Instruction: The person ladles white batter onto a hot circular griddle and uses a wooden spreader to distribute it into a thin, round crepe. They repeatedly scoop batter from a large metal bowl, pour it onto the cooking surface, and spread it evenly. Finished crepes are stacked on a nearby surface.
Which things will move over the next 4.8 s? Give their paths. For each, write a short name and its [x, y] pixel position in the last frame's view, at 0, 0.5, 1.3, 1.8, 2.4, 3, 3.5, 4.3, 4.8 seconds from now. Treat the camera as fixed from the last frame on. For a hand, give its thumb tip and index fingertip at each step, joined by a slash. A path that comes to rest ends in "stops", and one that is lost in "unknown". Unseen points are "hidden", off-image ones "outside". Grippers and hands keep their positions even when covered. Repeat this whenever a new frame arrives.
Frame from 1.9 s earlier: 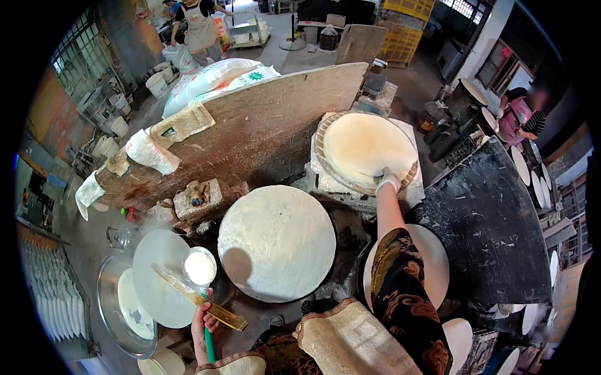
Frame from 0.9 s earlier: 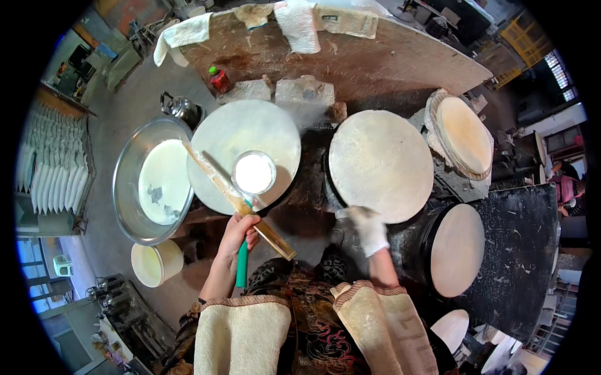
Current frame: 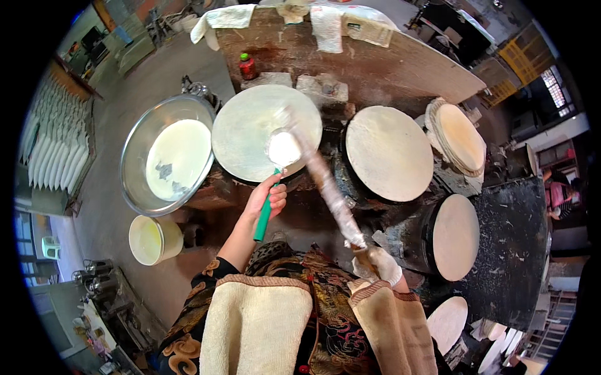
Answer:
metal ladle with green handle: [281, 162] [270, 177] [268, 182] [264, 182] [275, 182] [288, 180] [275, 179] [262, 191] [188, 178]
long flat wooden spreader: [331, 192] [367, 169] [360, 174] [362, 173] [320, 210] [370, 196] [386, 210] [368, 182] [362, 132]
left hand: [277, 175]/[281, 176] [266, 191]/[271, 188] [265, 195]/[270, 193] [261, 196]/[266, 195] [273, 195]/[276, 194] [281, 195]/[288, 192] [271, 194]/[277, 191] [259, 209]/[265, 205] [190, 197]/[198, 200]
right hand: [370, 251]/[351, 249] [376, 215]/[381, 202] [366, 218]/[370, 206] [371, 205]/[364, 209] [360, 259]/[357, 246] [384, 245]/[386, 234] [393, 256]/[401, 241] [382, 223]/[390, 209] [361, 192]/[361, 188]

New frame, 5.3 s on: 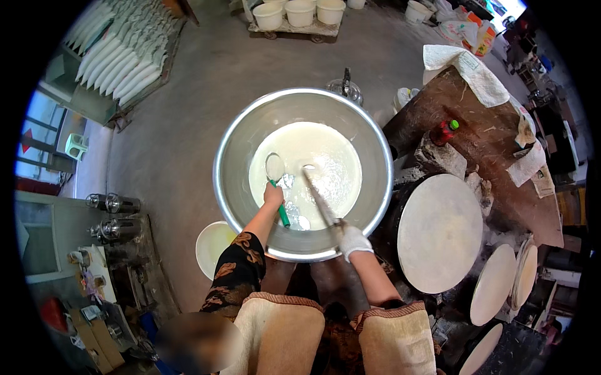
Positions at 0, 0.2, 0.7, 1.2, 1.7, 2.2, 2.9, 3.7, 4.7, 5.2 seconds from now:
metal ladle with green handle: [276, 177] [286, 163] [298, 155] outside [277, 106] [257, 65] outside [370, 170] outside outside
long flat wooden spreader: [323, 206] [329, 194] [320, 191] [399, 99] [360, 173] [420, 121] [441, 134] [402, 199] outside outside
left hand: [281, 185]/[281, 185] [282, 177]/[282, 176] [299, 165]/[298, 167] outside [271, 111]/[276, 118] [250, 94]/[257, 87] [220, 5]/outside [342, 177]/[357, 181] outside outside
right hand: [341, 229]/[344, 223] [345, 230]/[349, 224] [331, 222]/[333, 215] [423, 200]/[402, 190] [394, 223]/[384, 214] [454, 229]/[436, 213] [462, 243]/[441, 230] [422, 268]/[407, 263] outside outside

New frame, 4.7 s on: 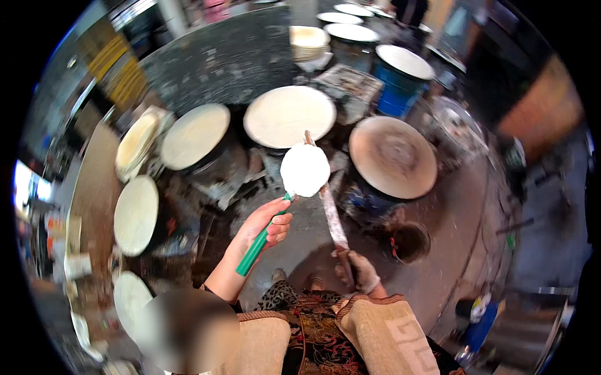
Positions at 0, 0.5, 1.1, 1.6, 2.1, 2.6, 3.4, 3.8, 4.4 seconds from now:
metal ladle with green handle: [296, 187] [415, 171] [415, 154] [397, 136] [372, 124] [355, 131] [338, 155] [339, 176] [354, 167]
long flat wooden spreader: [330, 208] [419, 200] [418, 198] [419, 183] [409, 182] [409, 176] [371, 152] [377, 147] [381, 167]
left hand: [285, 202]/[295, 201] [408, 172]/[397, 172] [396, 150]/[412, 146] [378, 137]/[394, 130] [351, 129]/[366, 120] [337, 142]/[350, 128] [329, 173]/[331, 156] [328, 193]/[332, 176] [342, 180]/[346, 159]
right hand: [352, 252]/[339, 254] [406, 229]/[396, 227] [396, 226]/[399, 229] [397, 204]/[396, 208] [407, 199]/[405, 200] [422, 193]/[417, 196] [398, 185]/[395, 183] [408, 173]/[404, 172] [417, 179]/[412, 179]

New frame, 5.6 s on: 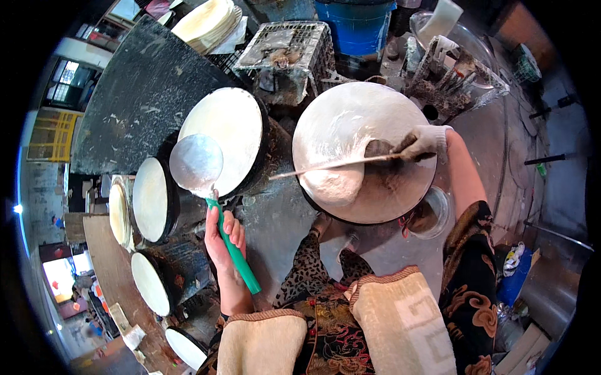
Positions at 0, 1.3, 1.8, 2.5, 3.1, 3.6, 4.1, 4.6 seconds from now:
metal ladle with green handle: [207, 187] [194, 183] [218, 175] [222, 167] [257, 168] [303, 195] [323, 152] [355, 142]
long flat wooden spreader: [340, 163] [326, 159] [368, 164] [398, 169] [419, 144] [398, 174] [409, 154] [382, 174]
left hand: [211, 209]/[216, 192] [196, 212]/[205, 194] [212, 205]/[226, 189] [219, 199]/[227, 208] [248, 205]/[261, 187] [293, 211]/[300, 211] [317, 161]/[317, 171] [355, 159]/[354, 161]
right hand: [406, 159]/[399, 153] [336, 215]/[348, 206] [366, 207]/[375, 204] [411, 225]/[417, 222] [418, 197]/[427, 186] [397, 207]/[397, 197] [413, 182]/[414, 177] [366, 215]/[375, 203]

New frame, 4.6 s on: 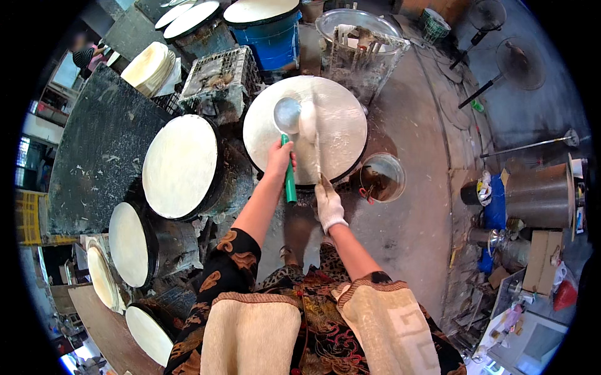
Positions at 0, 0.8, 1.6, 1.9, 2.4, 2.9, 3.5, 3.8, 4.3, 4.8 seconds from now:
metal ladle with green handle: [285, 128] [249, 131] [216, 256] [209, 276] [202, 280] [222, 322] [222, 338] [212, 353] outside outside
long flat wooden spreader: [317, 145] [295, 155] [191, 272] [211, 295] [209, 296] [232, 336] [236, 348] [225, 362] outside outside
left hand: [291, 142]/[291, 144] [257, 145]/[259, 144] [229, 271]/[231, 264] [225, 290]/[223, 280] [215, 290]/[215, 281] [237, 324]/[233, 317] [236, 339]/[233, 334] [224, 353]/[221, 349] outside outside
right hand: [319, 184]/[323, 173] [315, 189]/[316, 178] [239, 283]/[236, 270] [267, 180]/[268, 173] [344, 180]/[341, 178] [202, 220]/[200, 217] [257, 157]/[258, 151] [241, 248]/[240, 241] [206, 305]/[206, 295] [205, 293]/[206, 291]

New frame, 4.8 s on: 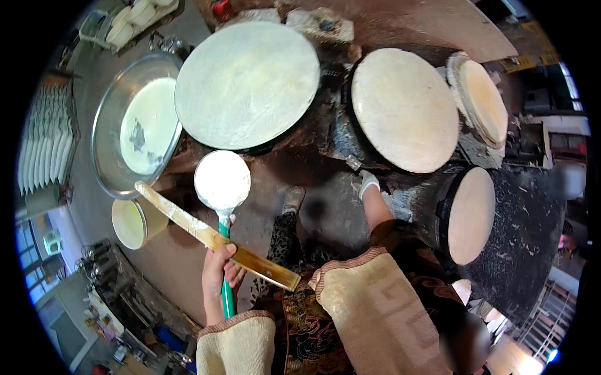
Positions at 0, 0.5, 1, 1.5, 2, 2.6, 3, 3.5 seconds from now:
metal ladle with green handle: [224, 204] [217, 223] [225, 199] [269, 129] [280, 135] [294, 126] [296, 121] [318, 97]
long flat wooden spreader: [214, 240] [217, 257] [215, 231] [246, 158] [268, 171] [286, 164] [285, 157] [302, 128]
thin round crepe: [405, 110] [405, 110] [405, 110] [405, 110] [405, 110] [398, 111] [427, 101] [483, 94]
left hand: [228, 244]/[228, 239] [229, 259]/[225, 260] [229, 236]/[226, 240] [260, 166]/[269, 149] [281, 174]/[282, 163] [299, 165]/[294, 173] [301, 160]/[298, 146] [318, 134]/[318, 118]
right hand: [361, 170]/[359, 171] [362, 159]/[359, 157] [369, 181]/[369, 183] [449, 140]/[449, 137] [407, 66]/[399, 49] [409, 66]/[403, 59] [447, 65]/[442, 61] [522, 85]/[520, 83]

